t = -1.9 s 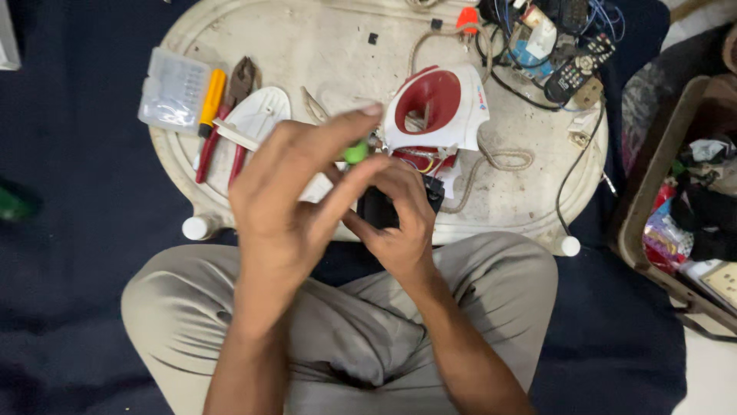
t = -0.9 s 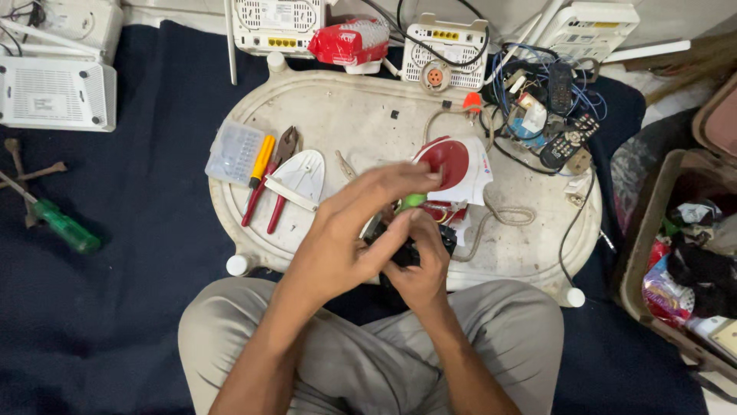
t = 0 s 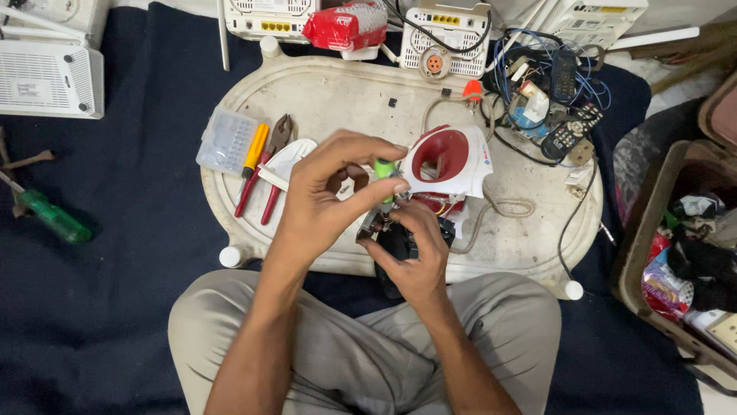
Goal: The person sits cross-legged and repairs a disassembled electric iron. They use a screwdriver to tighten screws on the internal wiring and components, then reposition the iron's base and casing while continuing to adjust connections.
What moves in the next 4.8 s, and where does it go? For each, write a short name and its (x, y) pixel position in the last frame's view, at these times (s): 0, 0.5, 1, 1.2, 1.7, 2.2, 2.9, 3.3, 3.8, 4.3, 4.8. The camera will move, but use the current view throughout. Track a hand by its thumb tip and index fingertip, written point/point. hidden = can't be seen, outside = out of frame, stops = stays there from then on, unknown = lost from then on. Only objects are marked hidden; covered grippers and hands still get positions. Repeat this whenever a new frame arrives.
light green screwdriver with black cap: (385, 175) (397, 175) (397, 180) (400, 178) (397, 172) (381, 168) (397, 170) (384, 165) (382, 159) (373, 154) (367, 151)
left hand: (399, 188)/(398, 152) (400, 188)/(412, 154) (403, 191)/(407, 151) (403, 203)/(410, 155) (402, 188)/(411, 144) (397, 182)/(392, 136) (407, 183)/(410, 137) (401, 182)/(396, 126) (397, 187)/(385, 115) (385, 176)/(376, 111) (383, 170)/(365, 109)
right hand: (359, 236)/(391, 205) (355, 236)/(391, 205) (359, 239)/(392, 207) (359, 238)/(391, 204) (357, 236)/(390, 204) (359, 236)/(388, 201) (361, 232)/(390, 200) (358, 233)/(391, 201) (357, 233)/(390, 199) (382, 226)/(389, 197) (382, 224)/(393, 204)

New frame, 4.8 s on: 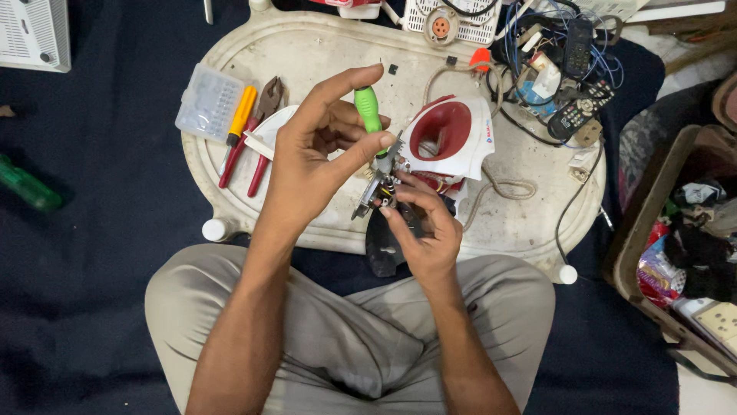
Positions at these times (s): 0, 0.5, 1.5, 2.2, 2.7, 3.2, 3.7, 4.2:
light green screwdriver with black cap: (372, 121) (348, 106) (375, 163) (363, 156) (383, 174) (387, 178) (388, 188) (391, 186)
metal iron soleplate with thermostat and wiring: (379, 186) (380, 180) (397, 172) (389, 172) (399, 161) stops
left hand: (388, 144)/(372, 72) (373, 124)/(330, 48) (398, 174)/(396, 138) (390, 164)/(392, 139) (396, 187)/(409, 160) (393, 192)/(409, 170) (393, 197)/(408, 174) (397, 201)/(405, 178)
right hand: (383, 203)/(395, 181) (385, 202)/(399, 186) (415, 203)/(427, 190) (430, 190)/(446, 181) (415, 203)/(429, 191) (418, 198)/(426, 186) (420, 193)/(423, 182) (419, 187)/(420, 177)

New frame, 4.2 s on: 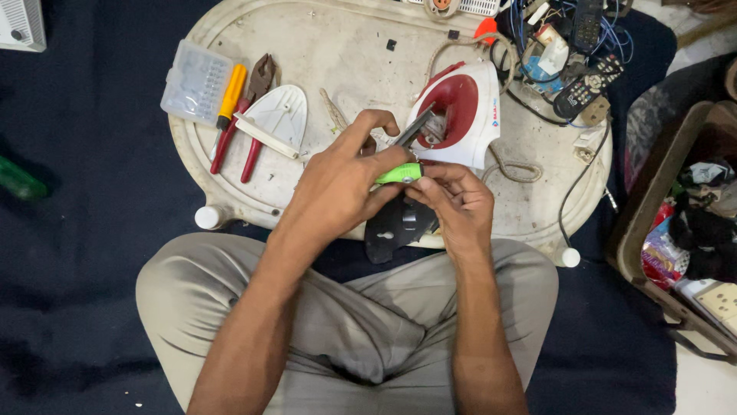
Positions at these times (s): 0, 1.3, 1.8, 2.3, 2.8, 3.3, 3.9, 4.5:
light green screwdriver with black cap: (393, 174) (398, 180) (396, 180) (381, 169) (342, 124) (316, 127) (313, 155) (362, 144)
metal iron soleplate with thermostat and wiring: (402, 144) (396, 142) (394, 139) (409, 138) (384, 156) (380, 163) (383, 158) (395, 152)
left hand: (399, 189)/(408, 165) (405, 198)/(412, 163) (402, 198)/(408, 163) (399, 189)/(404, 163) (371, 135)/(366, 132) (326, 150)/(317, 140) (300, 167)/(298, 167) (385, 144)/(378, 144)
right hand: (422, 173)/(422, 162) (420, 180)/(432, 165) (421, 179)/(436, 163) (419, 173)/(425, 147) (425, 162)/(432, 139) (462, 161)/(481, 149) (461, 154)/(477, 144) (448, 161)/(456, 153)

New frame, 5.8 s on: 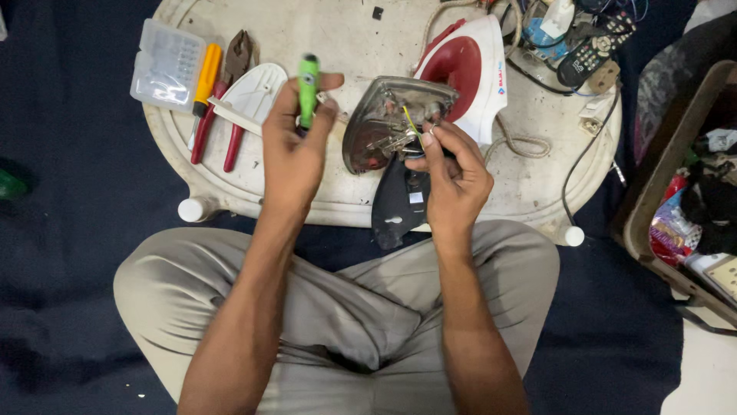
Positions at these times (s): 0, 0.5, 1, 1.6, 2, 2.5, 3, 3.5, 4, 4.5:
light green screwdriver with black cap: (307, 98) (300, 75) (357, 96) (378, 84) (373, 78) (381, 82) (404, 111) (420, 126) (430, 139) (416, 116)
metal iron soleplate with thermostat and wiring: (394, 122) (377, 131) (373, 142) (370, 146) (368, 145) (368, 148) (372, 156) (381, 165) (390, 181) (381, 178)
left hand: (339, 99)/(342, 73) (324, 86)/(331, 52) (383, 126)/(377, 93) (384, 120)/(389, 79) (382, 118)/(390, 88) (386, 121)/(395, 86) (395, 142)/(403, 111) (408, 148)/(406, 118) (415, 152)/(416, 122) (408, 148)/(407, 112)
right hand: (429, 131)/(429, 119) (402, 135)/(405, 119) (397, 141)/(401, 132) (392, 145)/(398, 136) (391, 146)/(397, 135) (390, 145)/(394, 137) (392, 151)/(400, 140) (399, 152)/(410, 146) (400, 154)/(409, 129) (381, 152)/(395, 124)

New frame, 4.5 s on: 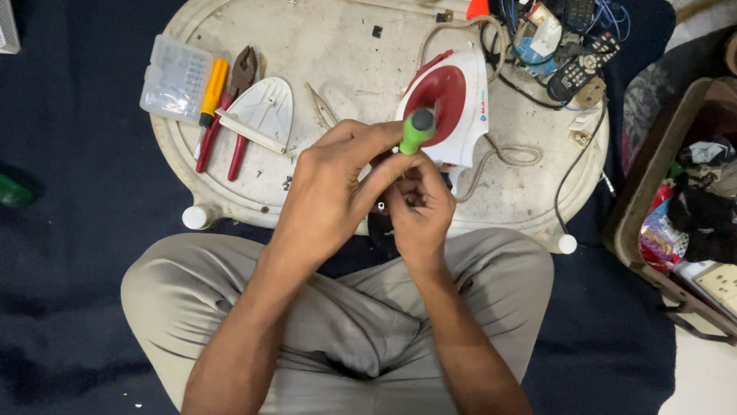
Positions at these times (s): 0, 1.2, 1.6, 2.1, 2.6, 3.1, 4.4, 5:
light green screwdriver with black cap: (415, 135) (414, 125) (423, 147) (428, 161) (430, 165) (433, 169) hidden hidden
metal iron soleplate with thermostat and wiring: (382, 191) (381, 197) (382, 217) hidden hidden hidden hidden hidden
left hand: (407, 165)/(406, 131) (414, 156)/(413, 93) (427, 171)/(431, 118) (432, 177)/(417, 139) (430, 162)/(445, 106) (431, 192)/(451, 139) (452, 181)/(472, 142) (462, 178)/(472, 143)
right hand: (382, 166)/(396, 140) (399, 167)/(406, 149) (390, 181)/(421, 157) (398, 167)/(415, 154) (398, 174)/(405, 164) (401, 183)/(407, 165) (387, 179)/(398, 160) (381, 181)/(399, 155)

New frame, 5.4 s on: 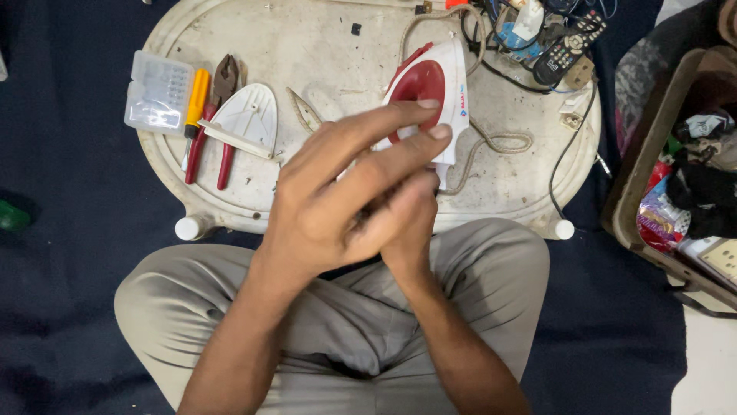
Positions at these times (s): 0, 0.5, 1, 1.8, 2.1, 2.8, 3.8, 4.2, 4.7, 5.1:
light green screwdriver with black cap: hidden hidden hidden hidden (426, 162) (417, 148) hidden hidden (367, 122) (380, 127)
left hand: (432, 191)/(426, 146) (429, 160)/(421, 122) (419, 177)/(414, 137) (426, 177)/(439, 136) (420, 182)/(430, 141) (411, 172)/(422, 128) (413, 181)/(435, 137) (416, 169)/(434, 116) (397, 132)/(379, 87) (405, 140)/(384, 91)
right hand: (369, 178)/(387, 159) (365, 181)/(383, 152) (375, 176)/(382, 154) (386, 169)/(390, 150) (395, 161)/(390, 152) (386, 159)/(390, 152) (384, 159)/(387, 153) (382, 170)/(394, 144) (388, 160)/(397, 133) (387, 160)/(390, 141)

